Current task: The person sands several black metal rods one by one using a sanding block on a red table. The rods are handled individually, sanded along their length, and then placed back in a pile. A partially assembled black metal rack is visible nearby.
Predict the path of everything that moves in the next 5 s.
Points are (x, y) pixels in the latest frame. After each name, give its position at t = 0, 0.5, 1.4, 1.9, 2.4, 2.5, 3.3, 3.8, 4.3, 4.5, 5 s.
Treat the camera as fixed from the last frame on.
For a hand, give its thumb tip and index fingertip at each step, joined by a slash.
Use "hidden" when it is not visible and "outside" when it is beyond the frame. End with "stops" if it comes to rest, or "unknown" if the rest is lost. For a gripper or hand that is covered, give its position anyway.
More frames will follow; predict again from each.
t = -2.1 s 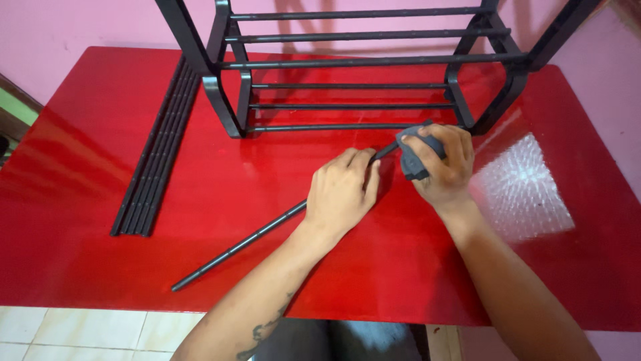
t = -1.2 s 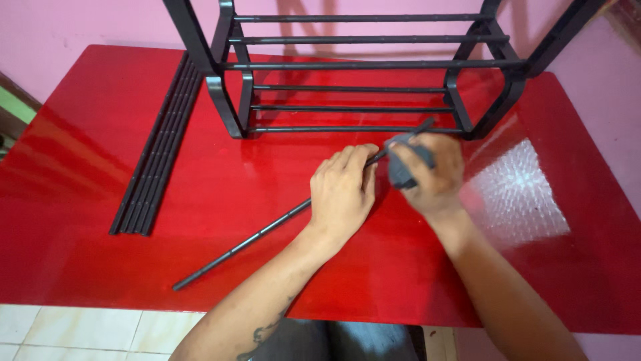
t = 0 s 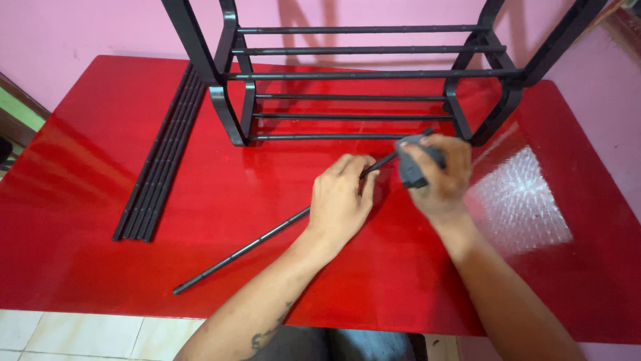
dark gray sanding block: (421, 161) (412, 162) (424, 160) (406, 171) (398, 180) (421, 163) (399, 173) (400, 173) (417, 160) (402, 169) (416, 162)
right hand: (404, 155)/(404, 146) (402, 156)/(403, 142) (416, 156)/(416, 143) (400, 172)/(397, 156) (391, 178)/(387, 165) (408, 154)/(409, 145) (394, 170)/(390, 155) (399, 176)/(390, 151) (406, 161)/(409, 139) (398, 170)/(397, 149) (413, 160)/(411, 141)

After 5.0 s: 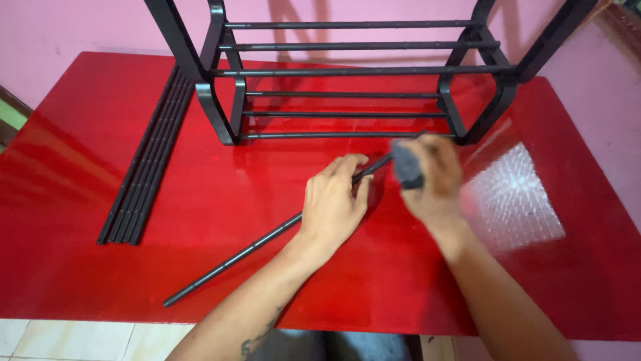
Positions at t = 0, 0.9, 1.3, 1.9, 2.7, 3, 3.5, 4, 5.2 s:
dark gray sanding block: (410, 163) (414, 161) (408, 167) (427, 158) (417, 166) (405, 171) (409, 170) (419, 164) (430, 163)
left hand: (365, 176)/(362, 160) (372, 174)/(369, 164) (370, 174)/(367, 165) (369, 179)/(359, 174) (372, 179)/(362, 174) (372, 179)/(362, 175) (370, 179)/(362, 177) (372, 177)/(364, 174) (374, 176)/(356, 182)
right hand: (407, 162)/(404, 143) (414, 157)/(416, 142) (409, 167)/(408, 149) (420, 154)/(422, 138) (408, 158)/(410, 148) (402, 166)/(400, 156) (405, 163)/(404, 153) (413, 159)/(414, 146) (422, 155)/(423, 144)

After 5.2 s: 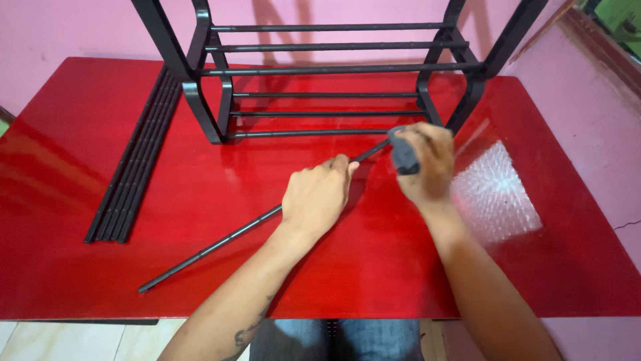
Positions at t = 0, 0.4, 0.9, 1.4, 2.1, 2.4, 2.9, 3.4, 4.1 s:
dark gray sanding block: (407, 150) (382, 166) (377, 166) (380, 162) (370, 169) (367, 171) (360, 176) (372, 164) (380, 165)
left hand: (355, 165)/(338, 173) (353, 164)/(339, 169) (344, 173)/(345, 161) (341, 172)/(339, 166) (344, 172)/(340, 168) (343, 171)/(340, 168) (340, 172)/(340, 167) (346, 168)/(341, 169) (348, 167)/(341, 172)
right hand: (400, 144)/(400, 133) (377, 163)/(375, 147) (373, 165)/(371, 146) (373, 161)/(368, 149) (365, 168)/(360, 149) (365, 172)/(359, 156) (358, 177)/(350, 160) (375, 169)/(364, 147) (368, 169)/(363, 154)

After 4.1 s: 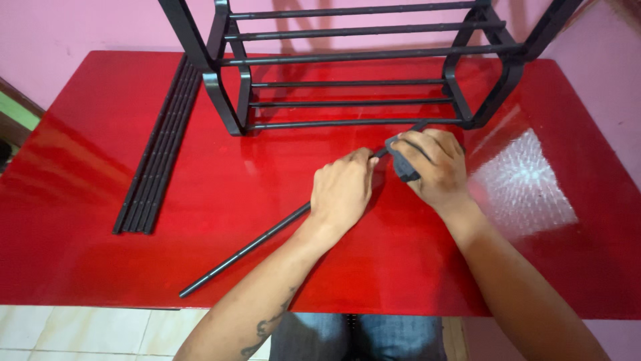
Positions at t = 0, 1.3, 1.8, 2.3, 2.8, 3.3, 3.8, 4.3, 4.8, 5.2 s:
black metal rod: (306, 207) (305, 206) (308, 205) (309, 203) (311, 198) (305, 198) (316, 197) (312, 197) stops
dark gray sanding block: (408, 158) (421, 161) (407, 168) (435, 142) (452, 131) (438, 141) (444, 139) (429, 146) (411, 156) (421, 150)
left hand: (374, 160)/(366, 165) (378, 163)/(372, 161) (380, 163)/(374, 159) (377, 161)/(373, 157) (379, 160)/(373, 158) (372, 162)/(377, 153) (385, 161)/(381, 143) (379, 162)/(376, 143) (377, 162)/(372, 148) (376, 162)/(370, 150)
right hand: (395, 162)/(391, 147) (402, 164)/(399, 148) (399, 170)/(392, 154) (426, 138)/(422, 126) (445, 125)/(444, 116) (434, 140)/(429, 123) (438, 132)/(438, 123) (430, 138)/(427, 128) (406, 147)/(405, 137) (419, 140)/(416, 132)

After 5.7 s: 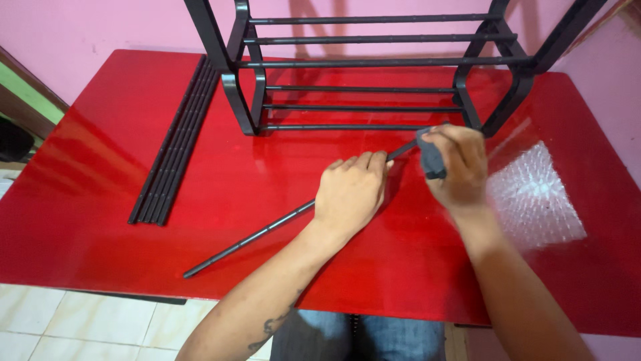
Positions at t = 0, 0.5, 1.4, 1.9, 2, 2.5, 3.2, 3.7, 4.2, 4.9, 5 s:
black metal rod: (317, 201) (318, 201) (321, 190) (325, 189) (327, 186) (328, 188) (365, 173) stops
dark gray sanding block: (435, 153) (426, 159) (430, 155) (436, 154) (454, 143) (441, 152) (418, 165) (412, 173) (412, 172) (447, 151) (444, 154)
left hand: (388, 166)/(377, 166) (387, 166)/(375, 165) (383, 165)/(378, 159) (383, 165)/(378, 161) (384, 165)/(379, 160) (386, 166)/(381, 158) (391, 163)/(387, 153) stops
right hand: (429, 146)/(428, 138) (416, 153)/(414, 143) (423, 151)/(422, 140) (429, 148)/(429, 135) (446, 138)/(447, 127) (429, 140)/(431, 133) (412, 155)/(409, 145) (405, 162)/(401, 151) (402, 166)/(398, 154) (437, 143)/(436, 129) (433, 147)/(430, 133)

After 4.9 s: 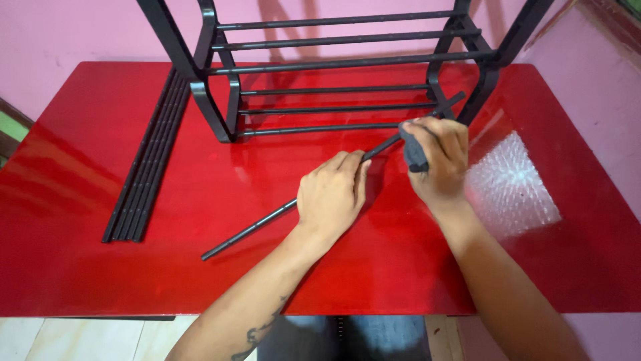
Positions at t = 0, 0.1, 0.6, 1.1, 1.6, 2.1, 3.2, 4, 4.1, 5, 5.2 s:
black metal rod: (335, 176) (337, 176) (329, 178) (339, 172) (345, 174) (339, 178) (324, 179) (339, 180) (337, 181) (344, 178) (386, 164)
dark gray sanding block: (418, 146) (416, 150) (441, 134) (420, 149) (421, 149) (425, 147) (402, 155) (398, 174) (424, 156) (476, 144) (503, 131)
left hand: (367, 163)/(361, 154) (367, 163)/(361, 152) (365, 161)/(367, 145) (370, 160)/(365, 154) (371, 163)/(361, 161) (371, 163)/(360, 161) (363, 162)/(363, 145) (374, 173)/(371, 159) (375, 172)/(368, 161) (380, 172)/(357, 177) (396, 165)/(383, 164)
right hand: (409, 139)/(406, 126) (405, 143)/(400, 129) (436, 126)/(435, 110) (409, 135)/(409, 125) (408, 136)/(409, 126) (416, 131)/(413, 125) (402, 157)/(394, 132) (391, 160)/(391, 146) (413, 144)/(416, 133) (468, 131)/(478, 125) (523, 118)/(525, 104)

